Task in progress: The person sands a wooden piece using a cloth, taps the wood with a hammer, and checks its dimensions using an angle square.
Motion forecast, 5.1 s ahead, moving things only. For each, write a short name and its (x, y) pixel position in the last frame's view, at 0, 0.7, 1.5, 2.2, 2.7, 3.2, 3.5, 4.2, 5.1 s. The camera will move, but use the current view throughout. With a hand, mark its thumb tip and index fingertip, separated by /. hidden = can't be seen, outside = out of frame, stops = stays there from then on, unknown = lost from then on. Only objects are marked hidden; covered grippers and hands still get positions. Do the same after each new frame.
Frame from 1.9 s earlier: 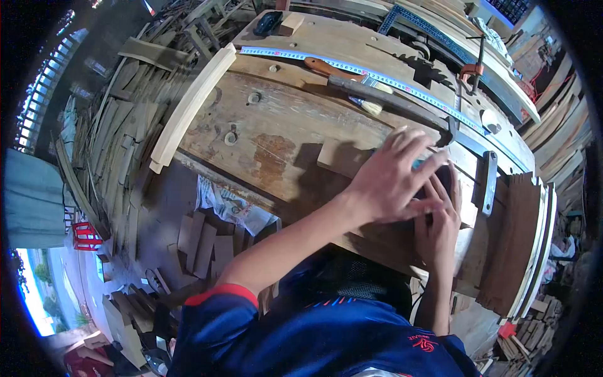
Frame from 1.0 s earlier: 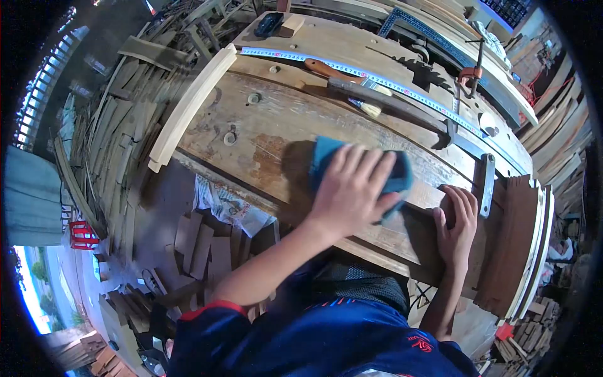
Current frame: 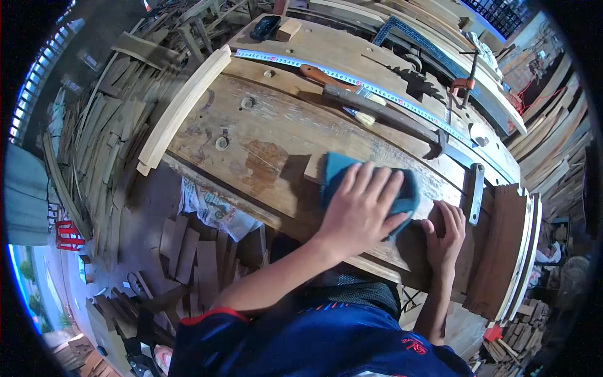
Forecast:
teal cloth: (369, 191) (342, 186) (361, 210) (384, 213) (360, 207) (382, 212) (380, 212) (380, 211) (388, 213)
short wooden piece with slotted ends: (388, 194) (383, 206) (379, 212) (387, 212) (388, 212) (385, 212) (391, 213) (388, 213) (403, 218)
left hand: (406, 216)/(397, 172) (385, 208)/(370, 163) (400, 232)/(388, 187) (418, 241)/(413, 197) (399, 230)/(388, 188) (419, 235)/(408, 196) stops
right hand: (422, 219)/(439, 201) (417, 232)/(440, 213) (418, 236)/(436, 225) (419, 238)/(436, 222) (418, 237)/(436, 220) (421, 240)/(435, 221) (485, 238)/(505, 219) unknown

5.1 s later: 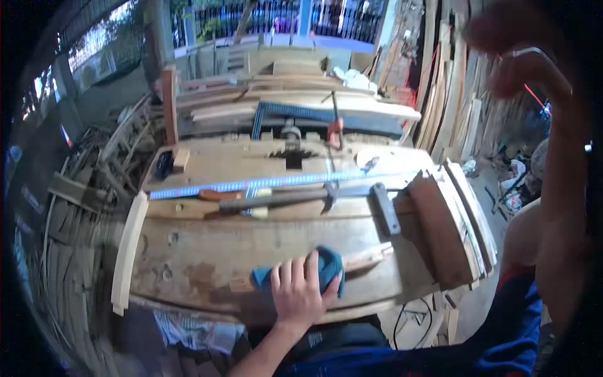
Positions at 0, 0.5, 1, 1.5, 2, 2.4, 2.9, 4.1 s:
teal cloth: (301, 273) (304, 272) (303, 272) (275, 270) (312, 259) (276, 261) (342, 264) (355, 245)
short wooden piece with slotted ends: (316, 270) (320, 268) (319, 269) (318, 269) (325, 262) (323, 257) (324, 261) (299, 269)
left hand: (338, 275)/(313, 254) (342, 274)/(317, 253) (339, 273)/(315, 253) (307, 277)/(282, 255) (344, 265)/(321, 246) (307, 260)/(284, 250) (336, 247)/(332, 232) (302, 283)/(291, 263)
right hand: (542, 161)/(549, 150) (532, 162)/(541, 152) (520, 155)/(534, 142) (344, 277)/(349, 252) (347, 269)/(353, 245) (341, 266)/(350, 243) (345, 266)/(345, 235) (347, 251)/(352, 243)

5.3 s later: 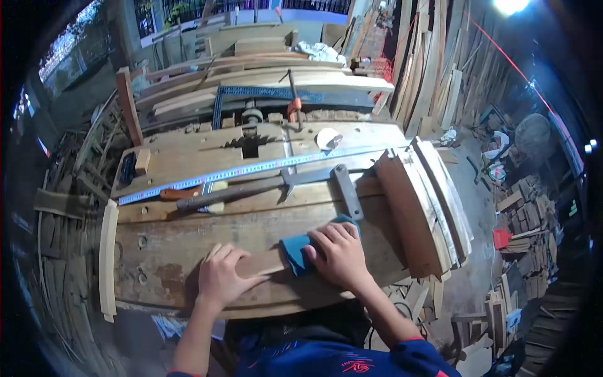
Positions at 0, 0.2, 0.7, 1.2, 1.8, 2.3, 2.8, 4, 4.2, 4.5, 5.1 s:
teal cloth: (317, 245) (290, 247) (279, 240) (244, 253) (242, 254) (227, 263) (207, 265) (241, 262) (236, 261) stops
short wooden piece with slotted ends: (275, 260) (289, 249) (275, 246) (277, 247) (278, 247) (277, 261) (270, 261) (268, 256) stops
left hand: (265, 277)/(246, 259) (256, 267)/(247, 249) (296, 266)/(289, 242) (292, 256)/(270, 230) (284, 254)/(261, 232) (272, 272)/(250, 245) (246, 268)/(224, 245) (281, 265)/(263, 240) (275, 265)/(257, 240) unknown
right hand: (307, 248)/(311, 235) (268, 249)/(275, 241) (307, 239)/(309, 223) (301, 251)/(304, 230) (300, 252)/(301, 230) (303, 269)/(305, 256) (297, 266)/(303, 246) (319, 276)/(321, 250) (482, 374)/(518, 365) outside (475, 376)/outside

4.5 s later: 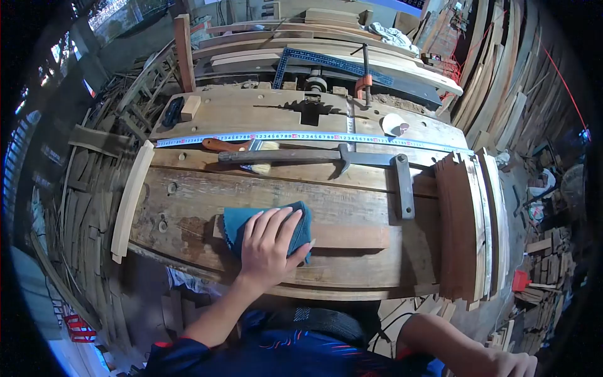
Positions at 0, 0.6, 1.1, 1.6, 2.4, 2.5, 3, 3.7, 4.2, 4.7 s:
teal cloth: (269, 230) (270, 231) (270, 231) (251, 214) (224, 130) (229, 130) stops
short wooden piece with slotted ends: (305, 234) (305, 234) (305, 234) (305, 234) (305, 234) (305, 234) (305, 234) (305, 234) (302, 226) (302, 221)
claw hammer: (293, 156) (293, 156) (293, 156) (293, 156) (301, 158) (300, 157) (329, 173) (458, 196) (398, 251) (392, 245)

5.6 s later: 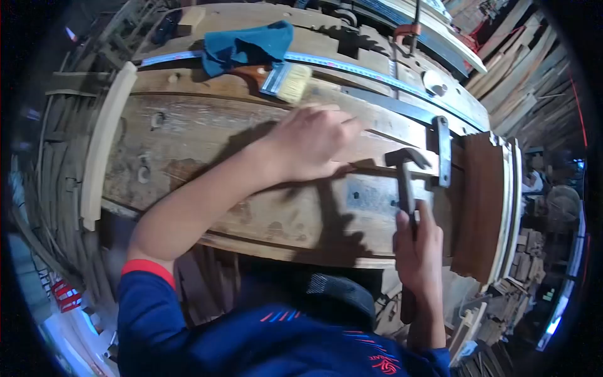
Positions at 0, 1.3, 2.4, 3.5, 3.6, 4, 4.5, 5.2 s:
short wooden piece with slotted ends: (337, 149) (353, 137) (354, 128) (348, 136) stops
claw hammer: (407, 203) (324, 148) (430, 184) (359, 155) (357, 155) (401, 172) (462, 177) (446, 166)
left hand: (340, 163)/(357, 126) (265, 152)/(269, 111) (316, 150)/(315, 120) (279, 161)/(309, 107) (276, 164)/(306, 110) (310, 150)/(309, 118) (307, 163)/(322, 120) (299, 156)/(325, 118)
right hand: (402, 210)/(400, 211) (320, 165)/(338, 169) (422, 191)/(423, 195) (351, 172)/(360, 172) (346, 172)/(358, 170) (395, 187)/(404, 192) (461, 186)/(449, 195) (441, 167)/(442, 181)

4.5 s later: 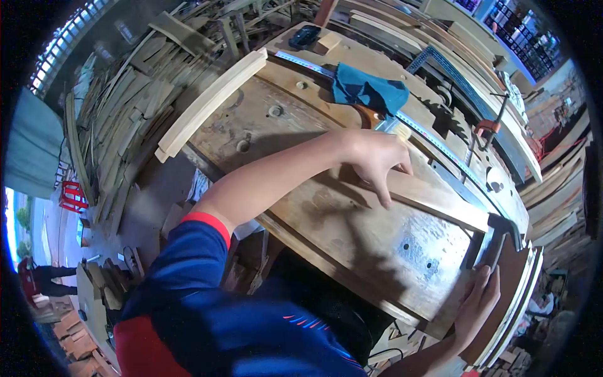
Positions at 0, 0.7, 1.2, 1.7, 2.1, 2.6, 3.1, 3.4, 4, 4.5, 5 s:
short wooden piece with slotted ends: (421, 195) (420, 196) (423, 197) (424, 197) (426, 197) (433, 202) (433, 202) (433, 202) (433, 202) (429, 204) (428, 207)
claw hammer: (490, 259) (480, 250) (459, 245) (429, 218) (427, 216) (440, 232) (440, 232) (440, 232) (440, 232) (436, 239) (476, 261)
left hand: (385, 205)/(406, 177) (381, 197)/(409, 177) (381, 194)/(407, 176) (375, 197)/(392, 166) (377, 197)/(389, 159) (301, 216)/(348, 138) (303, 227)/(301, 199) (299, 226)/(297, 198) (299, 224)/(297, 198) (396, 213)/(415, 176) (418, 207)/(404, 183)
right hand: (487, 266)/(475, 272) (476, 249)/(473, 262) (458, 249)/(456, 261) (425, 224)/(429, 237) (426, 222)/(430, 223) (487, 309)/(550, 245) (476, 338)/(565, 270) unknown

